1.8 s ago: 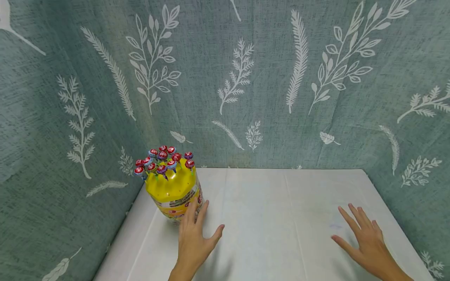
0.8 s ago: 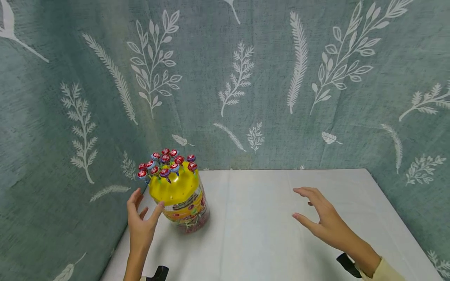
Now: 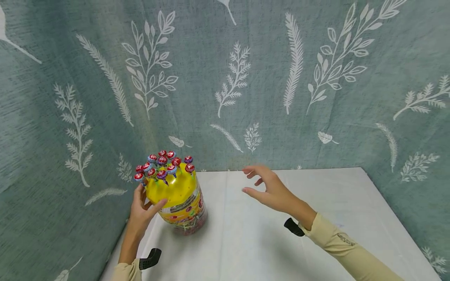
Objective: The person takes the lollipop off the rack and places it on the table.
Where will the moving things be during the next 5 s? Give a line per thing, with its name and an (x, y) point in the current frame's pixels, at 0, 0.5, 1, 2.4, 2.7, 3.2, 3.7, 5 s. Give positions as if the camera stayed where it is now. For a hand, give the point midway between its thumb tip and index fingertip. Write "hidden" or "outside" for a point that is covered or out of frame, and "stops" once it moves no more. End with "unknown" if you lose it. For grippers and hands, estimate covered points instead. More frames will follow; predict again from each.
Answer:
dark red lollipop with green stick: (190, 169) (190, 169) (188, 168) (209, 163) (216, 168) (225, 178) (228, 186) (231, 191)
right hand: (236, 180) (206, 174) (186, 172) (205, 164) (211, 171) (220, 179) (224, 188) (219, 176)

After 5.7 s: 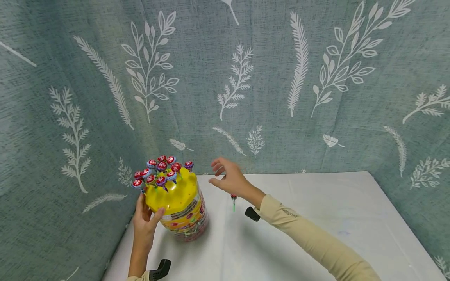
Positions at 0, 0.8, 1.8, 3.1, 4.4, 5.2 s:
purple lollipop with yellow stick: (189, 165) (188, 165) (196, 155) (231, 170) (242, 189) (244, 197)
right hand: (205, 173) (185, 168) (191, 158) (224, 173) (237, 192) (239, 198)

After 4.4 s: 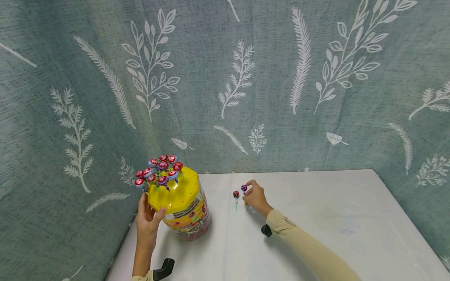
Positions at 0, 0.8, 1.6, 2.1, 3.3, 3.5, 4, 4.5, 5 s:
bright red lollipop with green stick: (178, 166) (178, 166) (178, 166) (178, 166) (178, 166) (178, 166) (177, 166) (179, 159) (196, 156)
right hand: (239, 191) (241, 197) (234, 183) (224, 173) (185, 171) (180, 171) (174, 169) (176, 161) (192, 159)

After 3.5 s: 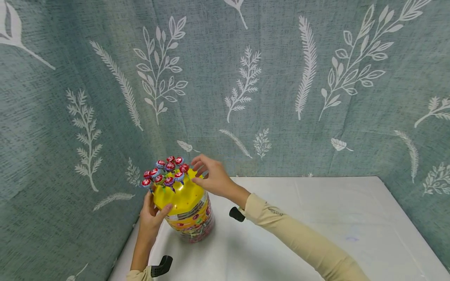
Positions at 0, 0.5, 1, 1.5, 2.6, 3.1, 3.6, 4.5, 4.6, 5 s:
bright red lollipop with green stick: (184, 169) (183, 168) (186, 160) (202, 158) (235, 171) (248, 181) (256, 190) (259, 200) stops
right hand: (186, 172) (181, 170) (183, 163) (199, 161) (230, 174) (243, 184) (250, 193) (253, 203) (254, 203) (254, 198)

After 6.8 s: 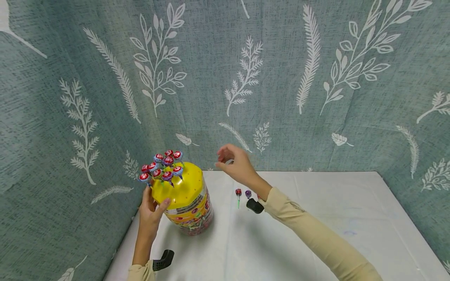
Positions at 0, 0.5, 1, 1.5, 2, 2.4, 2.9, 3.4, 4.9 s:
light blue lollipop with green stick: (177, 155) (177, 155) (177, 155) (178, 155) (182, 148) (191, 145) (203, 149) (222, 151) (262, 176)
right hand: (211, 159) (192, 157) (178, 156) (176, 157) (179, 150) (189, 148) (201, 152) (219, 155) (257, 179)

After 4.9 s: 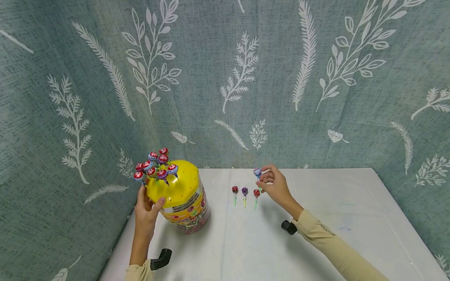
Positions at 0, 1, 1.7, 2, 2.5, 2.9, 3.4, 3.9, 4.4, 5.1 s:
light blue lollipop with green stick: (258, 173) (267, 186) (270, 191) stops
right hand: (253, 176) (262, 189) (264, 193) (264, 189) (255, 180) (246, 174) (231, 169) (216, 167) (195, 172) (171, 171)

